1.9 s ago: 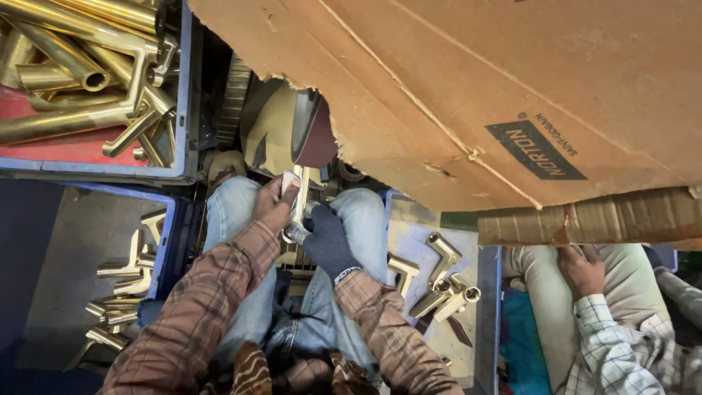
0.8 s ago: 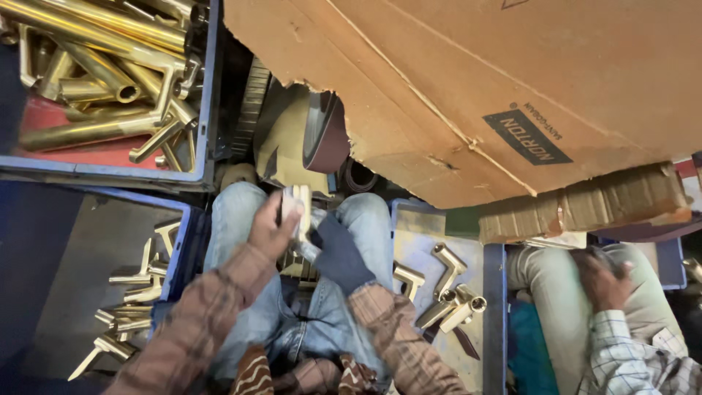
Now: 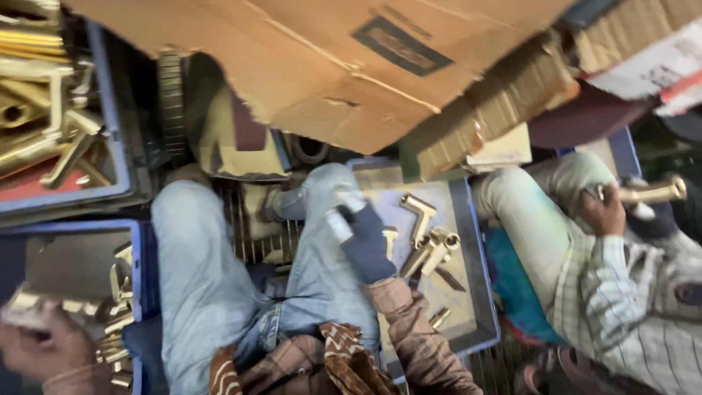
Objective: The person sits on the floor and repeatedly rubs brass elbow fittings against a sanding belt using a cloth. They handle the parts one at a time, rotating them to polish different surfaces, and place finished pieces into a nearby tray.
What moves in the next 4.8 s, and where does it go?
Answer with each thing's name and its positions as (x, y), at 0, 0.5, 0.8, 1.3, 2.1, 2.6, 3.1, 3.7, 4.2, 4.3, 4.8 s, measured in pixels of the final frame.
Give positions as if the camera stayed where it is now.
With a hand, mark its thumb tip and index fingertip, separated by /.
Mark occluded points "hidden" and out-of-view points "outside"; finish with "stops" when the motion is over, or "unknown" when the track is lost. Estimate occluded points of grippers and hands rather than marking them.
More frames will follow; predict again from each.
brass elbow fitting: (49, 307) hidden hidden hidden (122, 358) stops
brass elbow fitting: (389, 238) (380, 226) (373, 226) (411, 235) (305, 251) (281, 247) (291, 220) (275, 176) (270, 166) stops
small grey cloth: (24, 316) (78, 279) (104, 260) (226, 234) (243, 236) (217, 239) (219, 221) (211, 182) (214, 174) (216, 172) (220, 170)
left hand: (68, 299)/(54, 293) (94, 274)/(95, 268) (102, 259)/(109, 254) (242, 236)/(230, 223) (273, 258)/(262, 227) (232, 227)/(243, 229) (194, 205)/(233, 204) (208, 171)/(220, 168) (203, 159)/(219, 162) (205, 156)/(221, 160) (209, 152)/(226, 156)
right hand: (330, 217)/(339, 196) (389, 235)/(396, 218) (388, 235)/(384, 217) (442, 231)/(445, 233) (322, 236)/(317, 231) (306, 254)/(312, 213) (303, 223)/(300, 189) (289, 153)/(270, 161) (288, 142)/(271, 145) (288, 140)/(272, 142) (285, 136)/(272, 140)

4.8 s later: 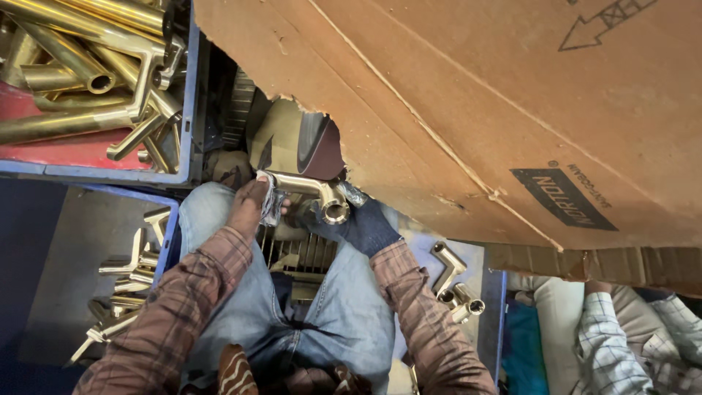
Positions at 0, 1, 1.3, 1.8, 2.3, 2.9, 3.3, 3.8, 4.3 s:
brass elbow fitting: (311, 189) (310, 185) (309, 186) (312, 186) (318, 188) (323, 190) (325, 190) (328, 191) (335, 195)
small grey cloth: (270, 197) (271, 193) (272, 193) (276, 192) (280, 195) (284, 194) (287, 194) (288, 195) (295, 196)
left hand: (265, 178)/(279, 184) (267, 176)/(279, 179) (269, 176)/(279, 177) (273, 175)/(285, 176) (278, 177)/(289, 180) (283, 177)/(291, 178) (285, 177)/(294, 179) (289, 179)/(297, 180) (297, 181)/(304, 180)
right hand: (347, 185)/(332, 184) (346, 181)/(330, 180) (346, 181)/(330, 178) (352, 187)/(333, 181) (362, 184)/(336, 184) (361, 194)/(342, 186) (339, 214)/(341, 195) (351, 204)/(345, 194) (363, 195)/(350, 190)

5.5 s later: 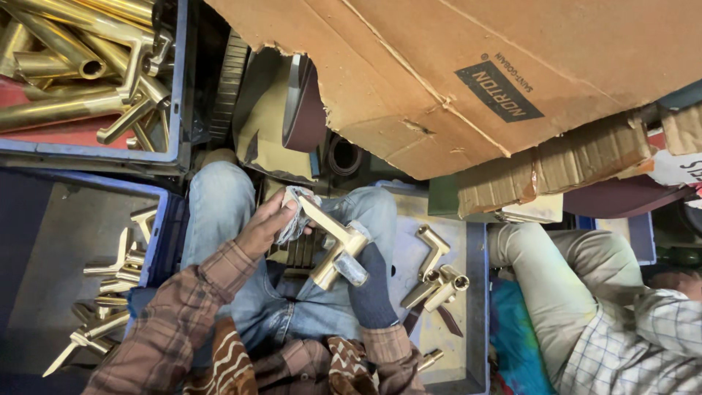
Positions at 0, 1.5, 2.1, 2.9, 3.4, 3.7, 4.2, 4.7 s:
brass elbow fitting: (337, 236) (324, 153) (307, 150) (327, 153) (330, 175) (309, 181) (304, 162) (301, 153)
small grey cloth: (294, 215) (290, 162) (274, 162) (295, 164) (293, 188) (270, 196) (272, 181) (273, 163)
left hand: (292, 207)/(309, 194) (286, 145)/(294, 149) (268, 144)/(277, 149) (291, 148)/(297, 155) (288, 166)/(299, 167) (270, 177)/(282, 175) (271, 167)/(279, 166) (274, 152)/(278, 153)
right hand: (341, 255)/(350, 230) (333, 161)/(349, 151) (314, 154)/(319, 147) (334, 161)/(349, 146) (336, 189)/(362, 164) (322, 194)/(342, 162) (313, 175)/(327, 152) (308, 166)/(323, 151)

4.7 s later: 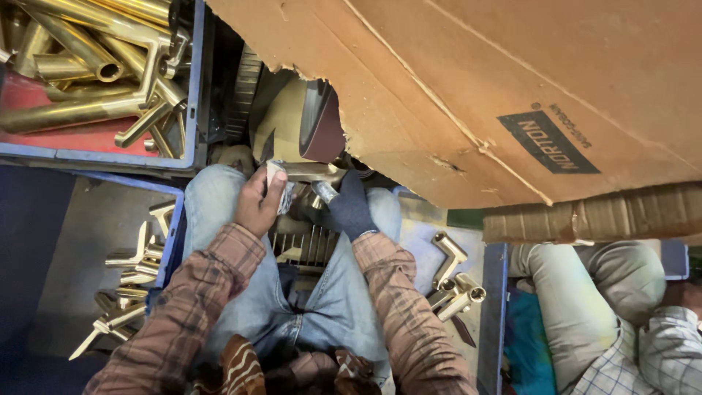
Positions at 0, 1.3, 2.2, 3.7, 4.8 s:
brass elbow fitting: (310, 172) (310, 158) (325, 235) (342, 178) (336, 174)
small grey cloth: (281, 187) (279, 167) (275, 237) (316, 187) (314, 185)
left hand: (282, 175)/(286, 174) (271, 138)/(287, 149) (274, 250)/(284, 219) (310, 176)/(317, 179) (311, 168)/(317, 168)
right hand: (317, 184)/(333, 167) (316, 178)/(331, 166) (334, 244)/(357, 209) (361, 196)/(377, 176) (368, 200)/(370, 193)

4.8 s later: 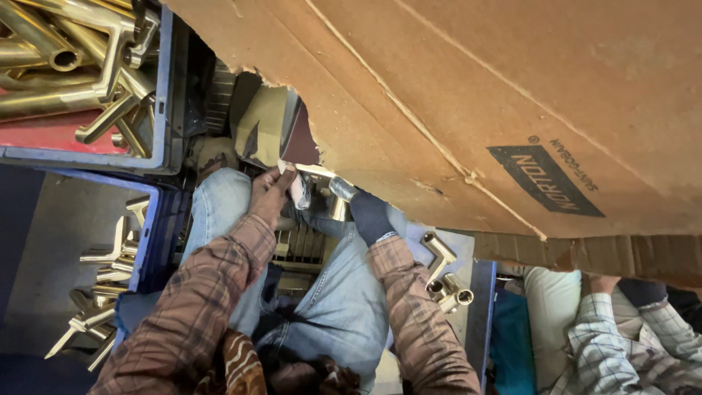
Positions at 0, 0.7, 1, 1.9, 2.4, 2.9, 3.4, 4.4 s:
brass elbow fitting: (321, 174) (318, 174) (316, 177) (315, 172) (317, 171) (317, 171) (305, 169) (309, 234)
small grey cloth: (296, 187) (292, 186) (292, 187) (289, 183) (283, 182) (279, 182) (274, 183) (270, 226)
left hand: (293, 170)/(300, 169) (290, 172)/(297, 175) (290, 166)/(296, 171) (284, 168)/(290, 173) (278, 170)/(285, 169) (270, 173)/(277, 170) (268, 166)/(275, 168) (262, 221)/(275, 204)
right hand: (355, 200)/(357, 193) (345, 200)/(351, 185) (347, 191)/(348, 180) (331, 186)/(342, 175) (326, 185)/(338, 173) (323, 186)/(342, 171) (314, 178)/(319, 173) (310, 263)/(341, 231)

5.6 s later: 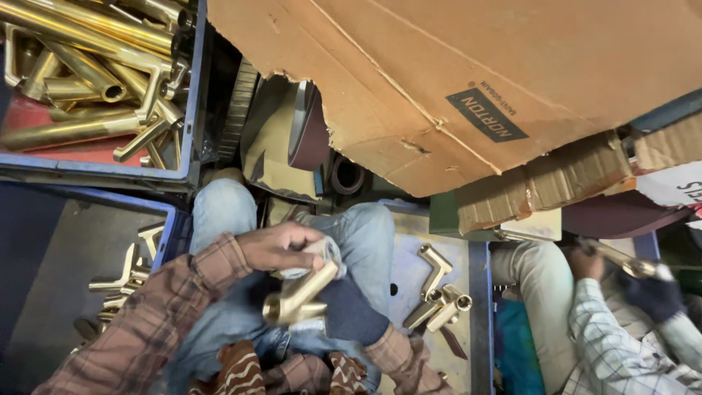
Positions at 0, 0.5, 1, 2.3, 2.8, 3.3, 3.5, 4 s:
brass elbow fitting: (301, 293) (309, 256) (302, 236) (308, 185) (304, 186) stops
small grey cloth: (319, 257) (307, 221) (294, 211) (299, 176) (296, 173) (294, 171) (298, 171) (292, 170)
left hand: (319, 260)/(331, 256) (312, 225)/(326, 220) (305, 213)/(309, 213) (305, 172)/(309, 172) (303, 170)/(307, 171) (301, 167)/(305, 171) (305, 167)/(309, 171) (299, 167)/(304, 171)
right hand: (582, 236)/(590, 241) (654, 265)/(659, 269) (355, 256)/(355, 237) (298, 210)/(305, 200) stops

